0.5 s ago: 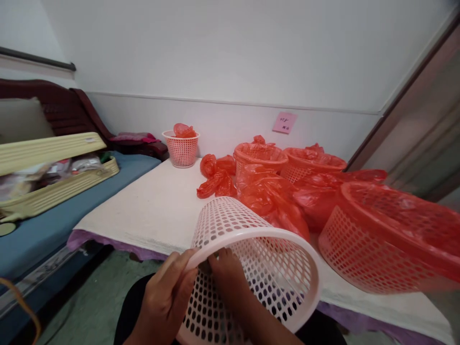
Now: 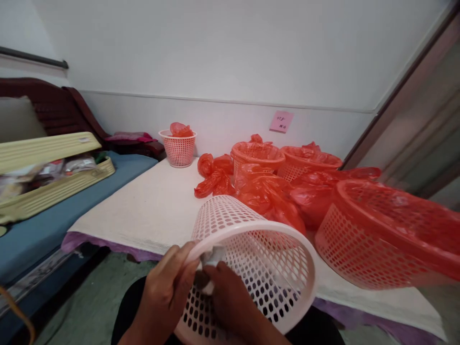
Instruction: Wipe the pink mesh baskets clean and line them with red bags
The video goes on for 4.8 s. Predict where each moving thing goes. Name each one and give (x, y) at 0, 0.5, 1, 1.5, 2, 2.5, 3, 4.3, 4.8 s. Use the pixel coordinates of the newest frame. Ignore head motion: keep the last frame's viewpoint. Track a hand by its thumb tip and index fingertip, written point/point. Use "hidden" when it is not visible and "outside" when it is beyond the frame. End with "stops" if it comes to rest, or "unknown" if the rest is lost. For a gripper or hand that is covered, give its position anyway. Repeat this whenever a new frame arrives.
pale pink mesh basket: (243, 266) (236, 259) (224, 253) (223, 269) (239, 268) (230, 262) (230, 258) (232, 267) (228, 266)
brown and white striped cloth: (208, 268) (201, 279) (193, 290) (198, 277) (217, 240) (203, 300) (219, 287) (215, 241) (204, 310)
left hand: (191, 264)/(200, 246) (187, 235)/(191, 220) (178, 234)/(177, 225) (163, 261)/(169, 244) (195, 275)/(203, 254) (180, 252)/(186, 234) (189, 240)/(193, 225) (182, 278)/(188, 261) (172, 255)/(176, 239)

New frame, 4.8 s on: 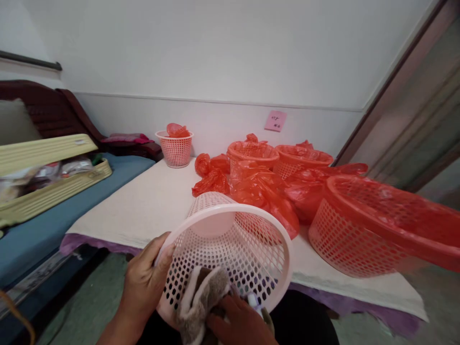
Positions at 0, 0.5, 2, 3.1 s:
pale pink mesh basket: (224, 257) (220, 254) (233, 261) (218, 249)
brown and white striped cloth: (203, 302) (199, 294) (214, 243) (209, 284)
left hand: (171, 248)/(175, 234) (169, 244)/(171, 234) (190, 259)/(197, 242) (169, 226)/(171, 220)
right hand: (211, 322)/(209, 316) (204, 310)/(197, 298) (217, 250)/(213, 246) (204, 311)/(197, 290)

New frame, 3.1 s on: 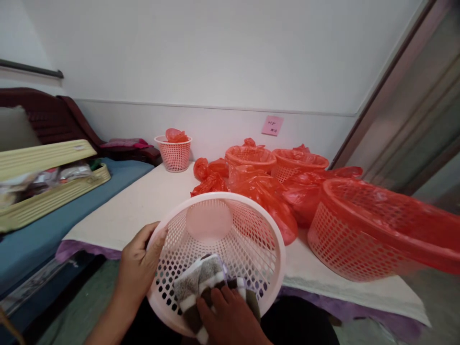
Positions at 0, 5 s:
pale pink mesh basket: (216, 254) (191, 245)
brown and white striped cloth: (207, 290) (255, 260)
left hand: (167, 232)/(169, 225) (170, 306)/(188, 289)
right hand: (203, 319)/(195, 297) (244, 257)/(245, 247)

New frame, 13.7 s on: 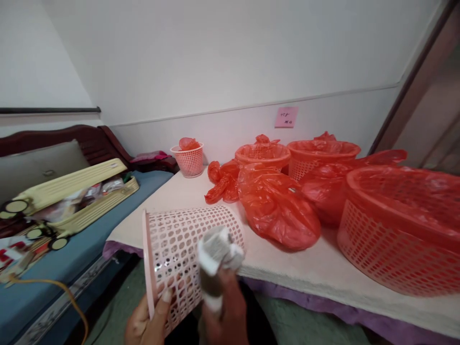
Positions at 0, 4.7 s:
brown and white striped cloth: (217, 264) (201, 287)
right hand: (210, 291)/(215, 267) (198, 310)/(207, 282)

